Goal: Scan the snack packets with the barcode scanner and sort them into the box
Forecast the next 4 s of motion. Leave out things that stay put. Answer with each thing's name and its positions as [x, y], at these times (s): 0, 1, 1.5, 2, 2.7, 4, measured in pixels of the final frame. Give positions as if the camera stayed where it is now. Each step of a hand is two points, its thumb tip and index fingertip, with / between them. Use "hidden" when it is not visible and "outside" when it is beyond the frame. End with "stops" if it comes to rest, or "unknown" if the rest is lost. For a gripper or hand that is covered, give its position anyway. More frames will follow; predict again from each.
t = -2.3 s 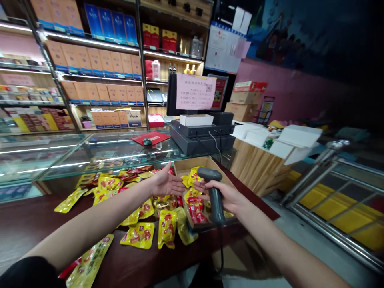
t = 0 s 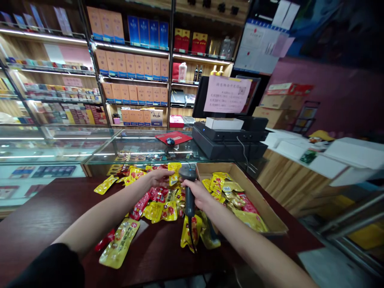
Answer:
black barcode scanner: [189, 190] [183, 205] [191, 194] [222, 182] [229, 181] [192, 196]
yellow snack packet: [174, 173] [174, 170] [174, 173] [205, 173] [216, 183] hidden
left hand: [175, 173]/[174, 172] [175, 172]/[170, 171] [176, 173]/[174, 172] [189, 152]/[206, 168] [197, 148]/[206, 165] [168, 176]/[165, 170]
right hand: [182, 185]/[181, 181] [173, 196]/[175, 196] [184, 189]/[184, 186] [216, 175]/[218, 174] [224, 172]/[223, 172] [185, 189]/[184, 183]

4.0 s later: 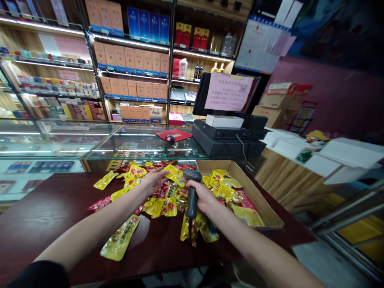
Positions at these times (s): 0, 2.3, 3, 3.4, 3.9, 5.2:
black barcode scanner: [193, 192] [208, 186] [230, 179] [205, 203] [210, 237] [183, 200]
yellow snack packet: [175, 174] [188, 180] [212, 174] hidden hidden hidden
yellow snack packet: [189, 228] [189, 228] [189, 228] [189, 228] [189, 228] [169, 169]
left hand: [169, 172]/[166, 166] [176, 157]/[186, 170] [199, 150]/[203, 160] [164, 174]/[173, 181] [171, 210]/[184, 214] [169, 172]/[167, 170]
right hand: [186, 185]/[185, 179] [201, 179]/[201, 178] [223, 171]/[222, 169] [196, 194]/[194, 191] [199, 239]/[200, 230] [171, 202]/[173, 204]

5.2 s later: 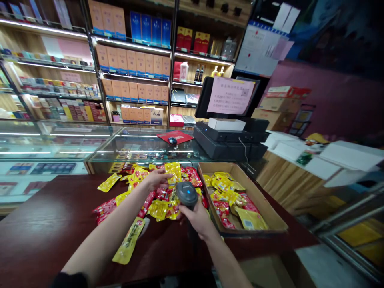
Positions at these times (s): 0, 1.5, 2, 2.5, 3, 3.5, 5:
black barcode scanner: [189, 204] [211, 191] [263, 192] [241, 200] [186, 208] [175, 212] [190, 195]
yellow snack packet: [173, 172] [190, 174] [237, 177] [218, 178] hidden hidden hidden
yellow snack packet: [173, 210] [173, 210] [173, 210] [173, 210] [173, 210] [158, 211] [175, 170]
left hand: [174, 175]/[171, 173] [190, 174]/[188, 174] [226, 161]/[236, 177] [198, 163]/[205, 175] [151, 182]/[159, 196] [156, 213]/[163, 200] [177, 170]/[174, 171]
right hand: [178, 205]/[179, 207] [204, 184]/[203, 181] [254, 183]/[252, 181] [232, 191]/[227, 187] [178, 204]/[175, 200] [168, 209]/[168, 205] [181, 196]/[182, 199]

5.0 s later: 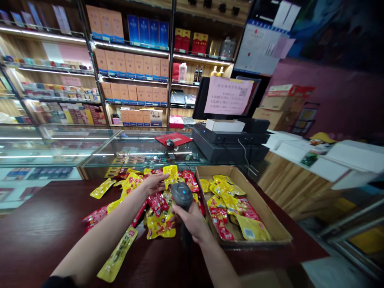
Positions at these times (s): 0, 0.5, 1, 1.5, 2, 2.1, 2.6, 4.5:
black barcode scanner: [183, 204] [182, 207] [193, 203] [232, 224] [250, 201] [248, 201] [200, 223] hidden
yellow snack packet: [170, 174] [172, 178] [175, 184] [201, 206] [228, 186] [228, 186] hidden hidden
yellow snack packet: [161, 226] [161, 226] [161, 226] [161, 226] [161, 226] [161, 226] [161, 226] [169, 179]
left hand: [171, 175]/[169, 176] [172, 179]/[169, 179] [173, 183]/[169, 183] [189, 180]/[204, 202] [208, 165]/[220, 181] [202, 165]/[212, 181] [147, 202]/[157, 205] [168, 177]/[166, 178]
right hand: [172, 205]/[174, 208] [171, 208]/[174, 211] [183, 204]/[184, 199] [223, 213]/[217, 206] [242, 193]/[237, 188] [242, 193]/[237, 188] [193, 228]/[187, 218] unknown

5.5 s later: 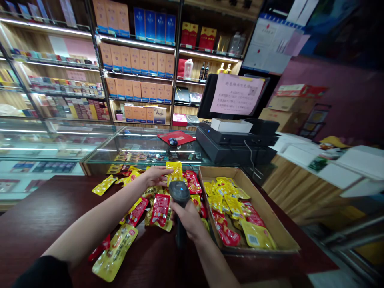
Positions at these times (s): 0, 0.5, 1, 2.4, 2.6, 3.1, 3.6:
black barcode scanner: [180, 202] [184, 199] [221, 223] [196, 226] [184, 224] [178, 220] [184, 222]
yellow snack packet: [175, 171] [173, 174] [190, 200] [240, 230] stops
left hand: [175, 171]/[171, 170] [174, 173]/[171, 173] [175, 172]/[190, 189] [144, 190]/[157, 197] [139, 198]/[150, 203] [142, 205]/[150, 205] [161, 213]/[164, 212]
right hand: [170, 202]/[171, 205] [175, 201]/[175, 196] [212, 212]/[209, 207] [189, 220]/[183, 209] [175, 218]/[174, 210] [169, 220]/[171, 212] [176, 214]/[177, 207]

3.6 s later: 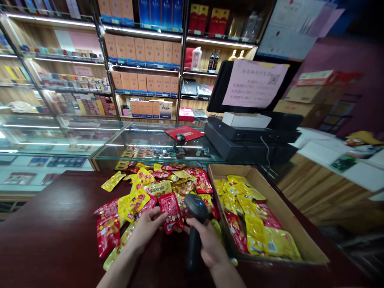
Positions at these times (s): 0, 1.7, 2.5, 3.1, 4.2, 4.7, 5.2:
black barcode scanner: [196, 226] [192, 215] [220, 218] [295, 240] [188, 215] [195, 224] [187, 224]
red snack packet: [171, 212] hidden [193, 196] [253, 206] [252, 219] stops
olive-gold snack packet: [177, 219] [177, 219] [177, 219] [177, 219] [177, 219] [177, 219] [167, 213]
right hand: [187, 217]/[187, 208] [179, 220]/[183, 227] [210, 208]/[210, 202] [281, 222]/[277, 215] [181, 208]/[178, 200] [186, 221]/[187, 214] [179, 224]/[179, 213]

